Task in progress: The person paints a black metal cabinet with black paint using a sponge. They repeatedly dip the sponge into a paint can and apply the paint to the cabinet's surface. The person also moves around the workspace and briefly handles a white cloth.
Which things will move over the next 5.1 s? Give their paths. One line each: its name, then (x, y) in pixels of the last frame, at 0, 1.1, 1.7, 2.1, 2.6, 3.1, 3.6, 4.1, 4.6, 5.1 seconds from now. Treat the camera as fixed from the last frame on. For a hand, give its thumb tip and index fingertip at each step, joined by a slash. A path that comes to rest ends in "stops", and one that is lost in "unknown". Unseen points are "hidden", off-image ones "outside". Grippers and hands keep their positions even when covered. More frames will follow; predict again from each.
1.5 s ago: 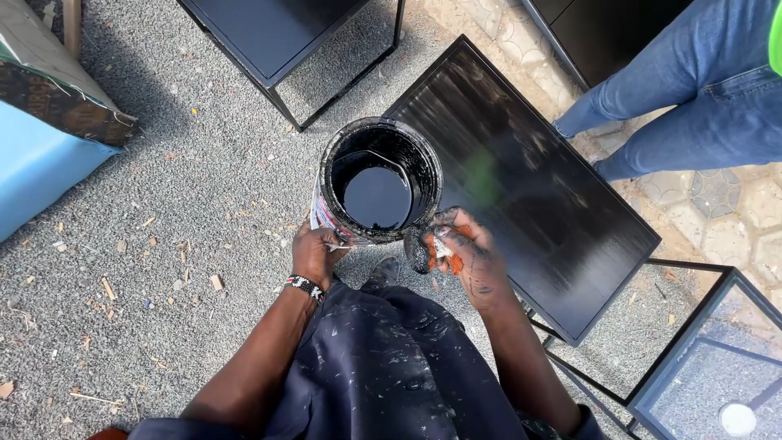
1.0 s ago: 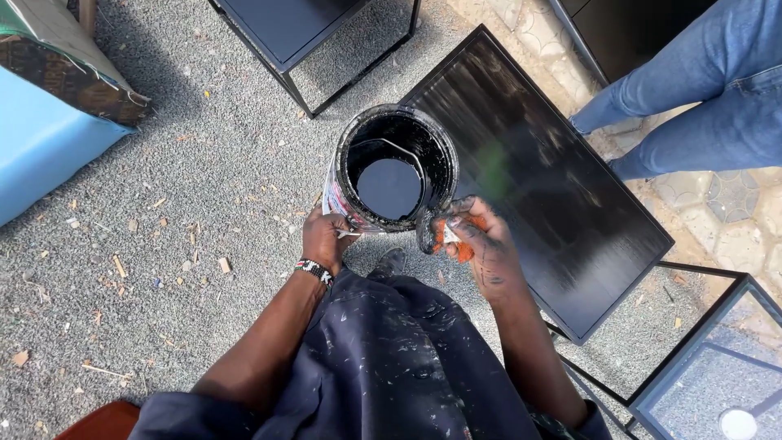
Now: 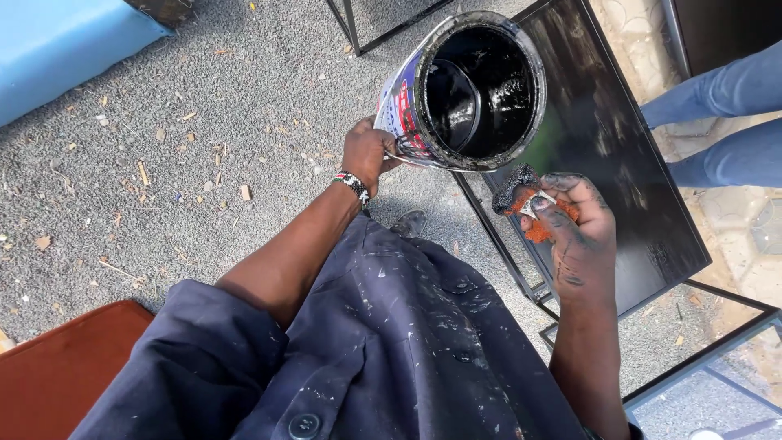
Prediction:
open can of black paint: (464, 94) (393, 110) (421, 129) (412, 121) (394, 106) (395, 131) (407, 158) (436, 176) (499, 199) (551, 200)
paint-stained orange sponge: (529, 202) (405, 228) (410, 224) (407, 215) (392, 199) (423, 208) (435, 233) (463, 248) (555, 248) (617, 240)
left hand: (396, 152)/(387, 124) (316, 128)/(327, 105) (339, 138)/(349, 113) (331, 128)/(340, 103) (314, 120)/(326, 91) (311, 137)/(328, 115) (324, 156)/(347, 137) (356, 169)/(373, 154) (425, 184)/(442, 162) (482, 191)/(489, 174)
right hand: (545, 200)/(548, 181) (415, 232)/(425, 216) (423, 223)/(436, 207) (416, 219)/(429, 209) (405, 201)/(413, 195) (421, 223)/(437, 215) (427, 245)/(439, 238) (458, 271)/(469, 252) (515, 269)/(540, 247) (533, 310)/(588, 237)

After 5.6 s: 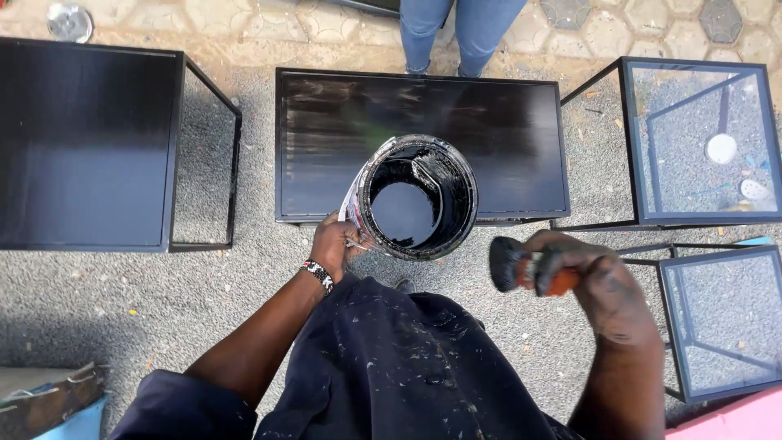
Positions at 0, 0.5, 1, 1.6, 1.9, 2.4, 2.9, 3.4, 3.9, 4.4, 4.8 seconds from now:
open can of black paint: (412, 198) (388, 207) (415, 218) (412, 224) (417, 232) (418, 233) (411, 227) (399, 225) (397, 217) (393, 214) (392, 212)
paint-stained orange sponge: (528, 268) (441, 282) (437, 277) (415, 240) (413, 227) (409, 227) (400, 250) (414, 244) (389, 234) (387, 213) (390, 209)
left hand: (359, 236)/(340, 213) (322, 232)/(330, 206) (350, 241)/(356, 218) (344, 233)/(358, 205) (350, 235)/(365, 207) (349, 235)/(365, 205) (347, 236)/(359, 207) (338, 237)/(350, 210) (333, 235)/(342, 210) (329, 233)/(338, 207) (327, 232)/(336, 199)
right hand: (607, 261)/(542, 295) (461, 278)/(455, 303) (459, 274)/(448, 300) (407, 251)/(414, 239) (417, 238)/(421, 225) (402, 241)/(408, 244) (401, 239)/(400, 238) (420, 233)/(420, 236) (390, 227)/(388, 227) (376, 221)/(381, 215) (390, 217)/(392, 205)

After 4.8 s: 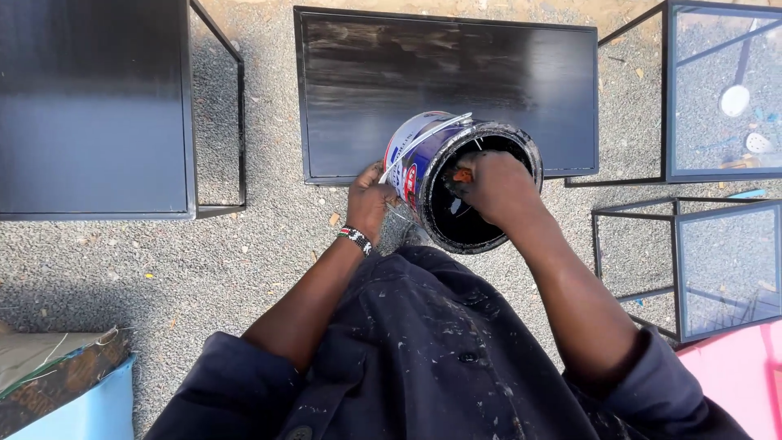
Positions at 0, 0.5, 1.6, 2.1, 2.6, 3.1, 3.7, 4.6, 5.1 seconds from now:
open can of black paint: (463, 180) (464, 184) (464, 181) (459, 170) (459, 171) (453, 163) (446, 165) (454, 177) (456, 178)
paint-stained orange sponge: (459, 177) (453, 185) (482, 204) (486, 204) (469, 188) (478, 188) (460, 178) (442, 176) (452, 187)
right hand: (462, 186)/(460, 172) (464, 189)/(466, 185) (478, 193)/(471, 183) (488, 190)/(488, 186) (467, 178)/(469, 177) (483, 178)/(477, 174) (461, 182)/(450, 182) (453, 183)/(453, 176) (452, 181)/(451, 187)

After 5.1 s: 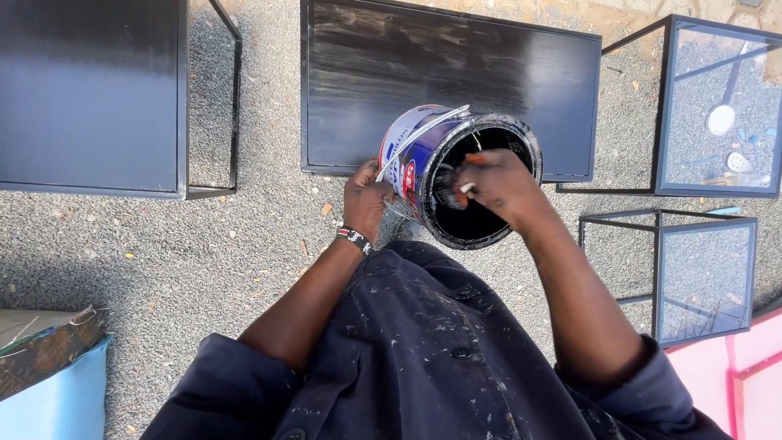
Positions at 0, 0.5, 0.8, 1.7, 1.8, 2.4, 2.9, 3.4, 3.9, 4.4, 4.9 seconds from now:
open can of black paint: (461, 175) (457, 178) (456, 180) (455, 182) (455, 182) (449, 179) (440, 180) (431, 192) (449, 242) (449, 223) (461, 205)
paint-stained orange sponge: (458, 183) (467, 211) (475, 209) (468, 213) (467, 210) (465, 206) (480, 194) (503, 190) (510, 257) (475, 241) (514, 154)
left hand: (391, 201)/(395, 159) (389, 198)/(394, 159) (389, 200)/(393, 161) (389, 203)/(392, 162) (389, 204)/(391, 164) (385, 203)/(388, 164) (383, 205)/(383, 171) (384, 206)/(380, 183) (426, 247)/(425, 233) (437, 227)/(419, 221) (456, 186)/(453, 193)
right hand: (458, 177)/(456, 184) (469, 200)/(459, 195) (471, 192)/(462, 185) (466, 196)/(470, 191) (469, 192)/(475, 187) (458, 183)/(455, 184) (478, 177)/(468, 170) (509, 179)/(503, 176) (511, 247)/(512, 244) (479, 240)/(478, 239) (522, 156)/(518, 151)

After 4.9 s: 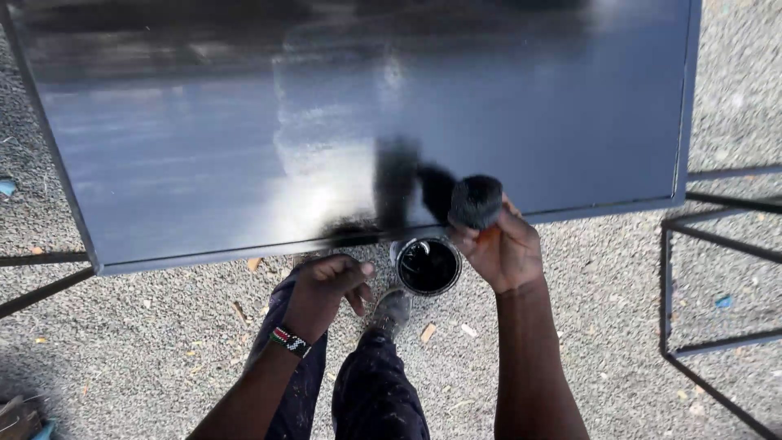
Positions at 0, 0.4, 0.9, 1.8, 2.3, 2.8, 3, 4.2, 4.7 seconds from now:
paint-stained orange sponge: (477, 204) (421, 23) (355, 59) (382, 36) (419, 6) outside outside (254, 58) outside
left hand: (372, 270)/(369, 281) (269, 101)/(285, 94) (185, 32)/(206, 30) outside outside outside outside (74, 146)/(126, 141) outside
right hand: (495, 206)/(484, 197) (413, 17)/(416, 18) (345, 61)/(360, 59) (377, 42)/(388, 33) (410, 9)/(415, 16) outside outside (240, 55)/(257, 55) outside

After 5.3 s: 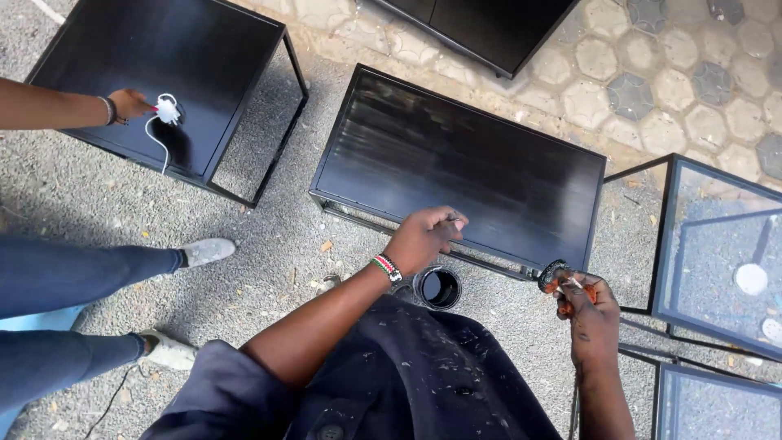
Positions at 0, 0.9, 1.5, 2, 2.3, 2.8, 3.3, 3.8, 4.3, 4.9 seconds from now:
paint-stained orange sponge: (563, 282) (538, 261) (524, 312) (531, 323) (577, 343) (586, 338) (569, 308) (517, 302) (531, 309) (542, 305)
left hand: (459, 224)/(465, 226) (476, 218)/(480, 222) (428, 253)/(439, 251) (417, 258)/(426, 254) (451, 281)/(457, 274) (460, 308)/(468, 299) (454, 306)/(462, 297) (448, 299)/(456, 293) (458, 307)/(467, 301) (465, 308)/(471, 320)
right hand: (567, 284)/(569, 280) (544, 262)/(543, 251) (535, 310)/(534, 304) (540, 320)/(538, 314) (587, 345)/(582, 333) (598, 340)/(588, 323) (580, 306)/(587, 298) (529, 322)/(519, 302) (543, 371)/(526, 299) (560, 384)/(540, 294)

